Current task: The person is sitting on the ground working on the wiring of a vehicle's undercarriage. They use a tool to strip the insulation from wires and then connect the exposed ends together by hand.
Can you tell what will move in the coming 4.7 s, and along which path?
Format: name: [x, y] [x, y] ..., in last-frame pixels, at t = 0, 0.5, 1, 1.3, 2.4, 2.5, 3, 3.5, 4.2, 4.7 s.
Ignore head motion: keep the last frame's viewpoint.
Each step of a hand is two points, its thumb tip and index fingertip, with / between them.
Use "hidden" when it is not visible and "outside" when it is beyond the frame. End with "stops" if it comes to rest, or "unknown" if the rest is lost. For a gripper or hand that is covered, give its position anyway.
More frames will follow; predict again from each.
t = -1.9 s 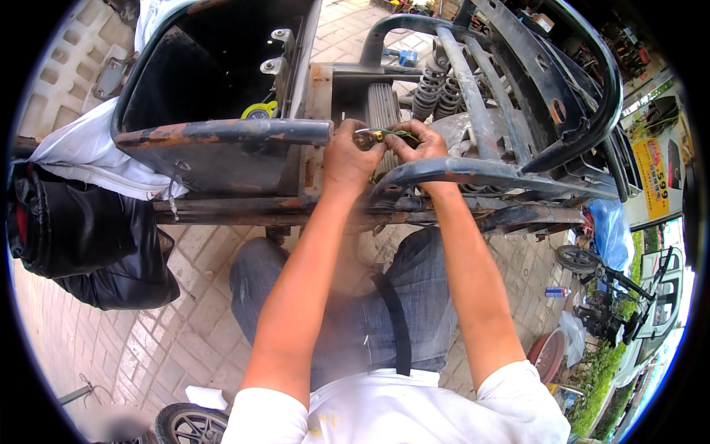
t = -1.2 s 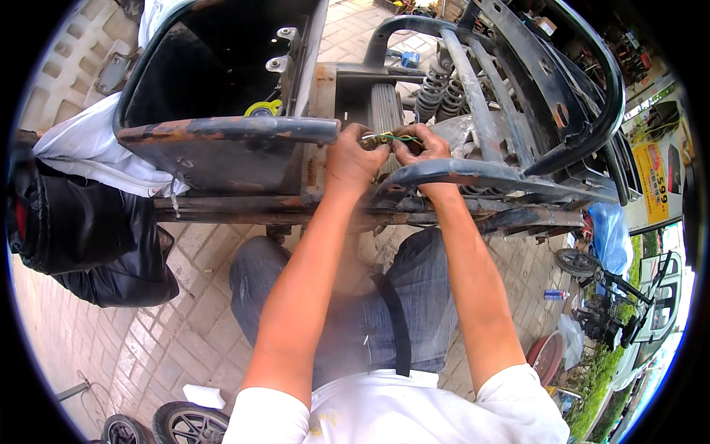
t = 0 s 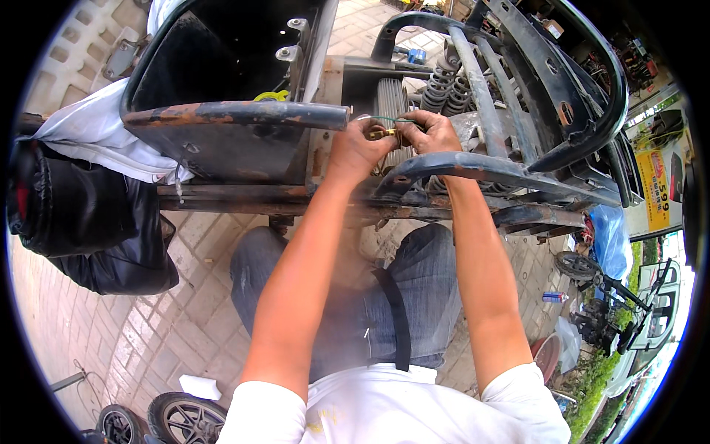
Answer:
wire bundle with yellow terminal block: [387, 131] [390, 130] [387, 132] [391, 128] [381, 131] [382, 131] [379, 131] [384, 131] [367, 135] [345, 125]
left hand: [396, 139]/[383, 132] [373, 132]/[372, 120] [364, 126]/[354, 120] [394, 114]/[384, 109] [393, 111]/[384, 112] [393, 111]/[384, 112] [389, 116]/[385, 115] [382, 131]/[385, 122] [379, 123]/[378, 121] [386, 116]/[383, 109]
right hand: [399, 126]/[397, 124] [401, 119]/[405, 117] [402, 118]/[405, 118] [392, 110]/[395, 107] [377, 150]/[384, 149] [385, 144]/[388, 147] [388, 141]/[395, 147] [387, 141]/[392, 135] [381, 137]/[385, 130] [395, 199]/[404, 190]

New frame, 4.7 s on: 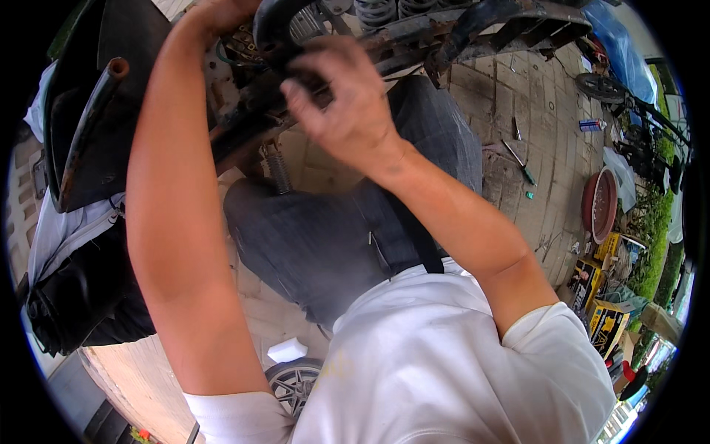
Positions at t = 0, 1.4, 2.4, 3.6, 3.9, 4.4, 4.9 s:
wire bundle with yellow terminal block: [241, 42] hidden [280, 15] [268, 26] [279, 20] [265, 21] [269, 24]
left hand: [272, 5]/[271, 1] [291, 26]/[287, 20] [273, 20]/[268, 13] [262, 28]/[265, 20] [266, 24]/[268, 18] [248, 22]/[264, 18] [249, 23]/[262, 17]
right hand: [299, 73]/[305, 57] [210, 33]/[212, 32] [367, 33]/[361, 26] [281, 29]/[277, 20] [284, 21]/[280, 14] [278, 27]/[275, 17] [279, 28]/[274, 16]

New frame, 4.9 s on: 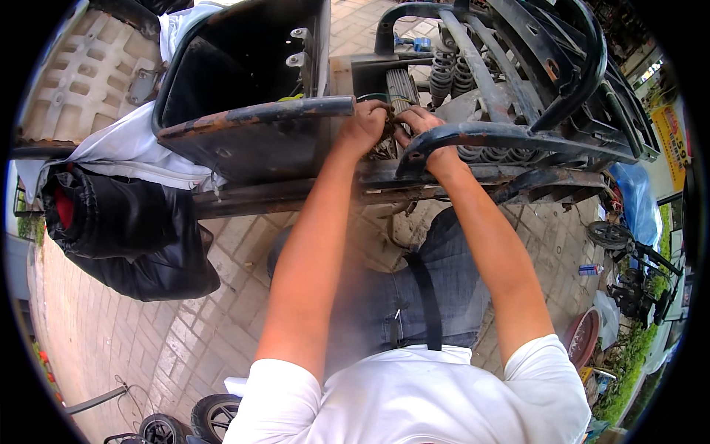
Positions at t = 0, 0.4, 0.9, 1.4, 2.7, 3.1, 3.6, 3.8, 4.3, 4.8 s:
left hand: [377, 109]/[385, 109] [378, 110]/[384, 108] [379, 110]/[384, 106] [377, 101]/[383, 99] [367, 118]/[359, 111] [365, 121]/[361, 109] [373, 119]/[377, 105] [369, 119]/[369, 106] [370, 119]/[368, 106] [377, 124]/[378, 112]
right hand: [399, 128]/[399, 117] [396, 128]/[397, 117] [397, 127]/[397, 116] [396, 130]/[397, 113] [397, 150]/[392, 141] [398, 154]/[392, 146] [401, 151]/[387, 146] [401, 154]/[388, 146] [379, 156]/[380, 141] [394, 142]/[400, 138]

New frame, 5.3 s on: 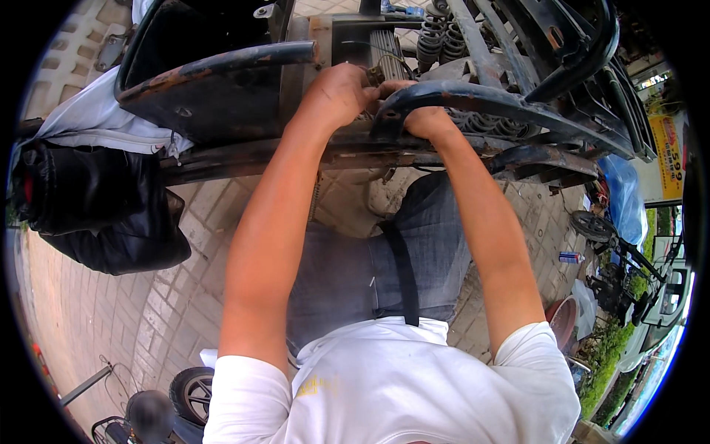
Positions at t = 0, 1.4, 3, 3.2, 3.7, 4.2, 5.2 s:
wire bundle with yellow terminal block: [373, 80] [358, 81] [364, 84] stops
left hand: [376, 90]/[363, 89] [351, 62]/[345, 60] [358, 70]/[347, 48] [351, 69]/[345, 55] [346, 78]/[342, 76] [335, 86]/[333, 72] [341, 73]/[334, 56]
right hand: [387, 108]/[376, 98] [378, 46]/[383, 47] [379, 76]/[368, 64] [379, 68]/[371, 57] [375, 56]/[376, 51] [392, 55]/[389, 48] [396, 54]/[392, 44]

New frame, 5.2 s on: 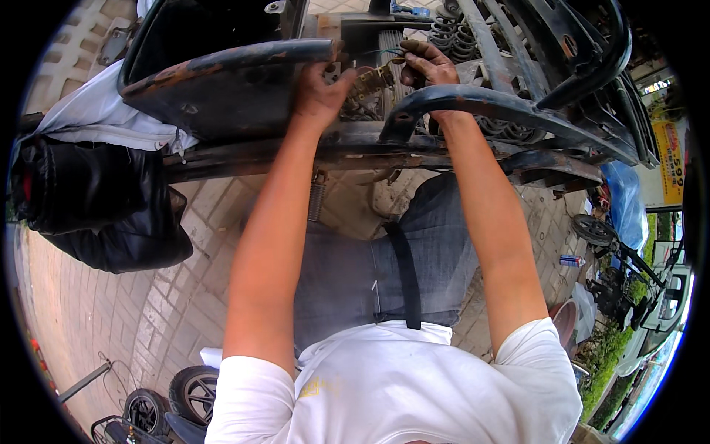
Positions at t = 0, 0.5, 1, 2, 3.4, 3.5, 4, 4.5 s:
left hand: [351, 72]/[344, 55] [355, 72]/[348, 67] [354, 71]/[347, 69] [365, 52]/[354, 54] [367, 61]/[373, 70] [368, 72]/[371, 79] [366, 95]/[359, 94] [353, 74]/[361, 76]
right hand: [406, 55]/[403, 44] [385, 64]/[383, 45] [377, 56]/[369, 48] [376, 50]/[373, 46] [384, 64]/[378, 61] [382, 70]/[375, 66] [377, 84]/[367, 70] [382, 73]/[379, 51]

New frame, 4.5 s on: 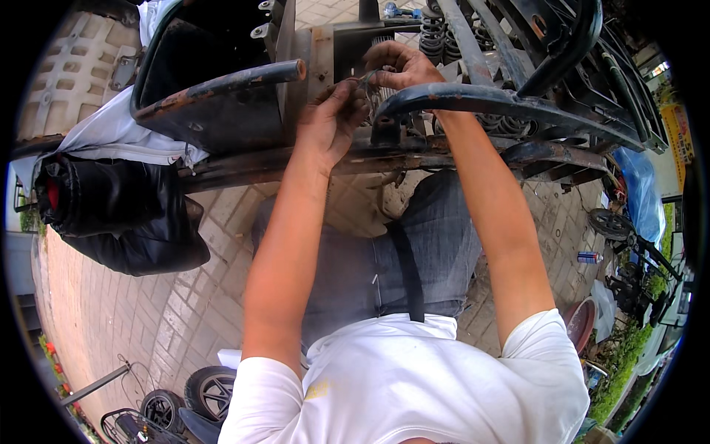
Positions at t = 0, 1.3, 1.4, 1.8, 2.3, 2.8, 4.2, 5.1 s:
wire bundle with yellow terminal block: [365, 91] [362, 87] [362, 88] [358, 87] [362, 87] [356, 91] [372, 81] [384, 81]
left hand: [342, 83]/[351, 84] [351, 87]/[352, 83] [352, 88]/[353, 83] [346, 87]/[341, 72] [345, 95]/[349, 74] [319, 107]/[316, 79] [379, 92]/[369, 75] [380, 96]/[371, 79]
right hand: [371, 80]/[367, 59] [370, 60]/[377, 49] [369, 66]/[373, 52] [370, 76]/[370, 66] [375, 76]/[380, 70] [379, 79]/[384, 72] [385, 88]/[379, 73] [384, 56]/[390, 54]

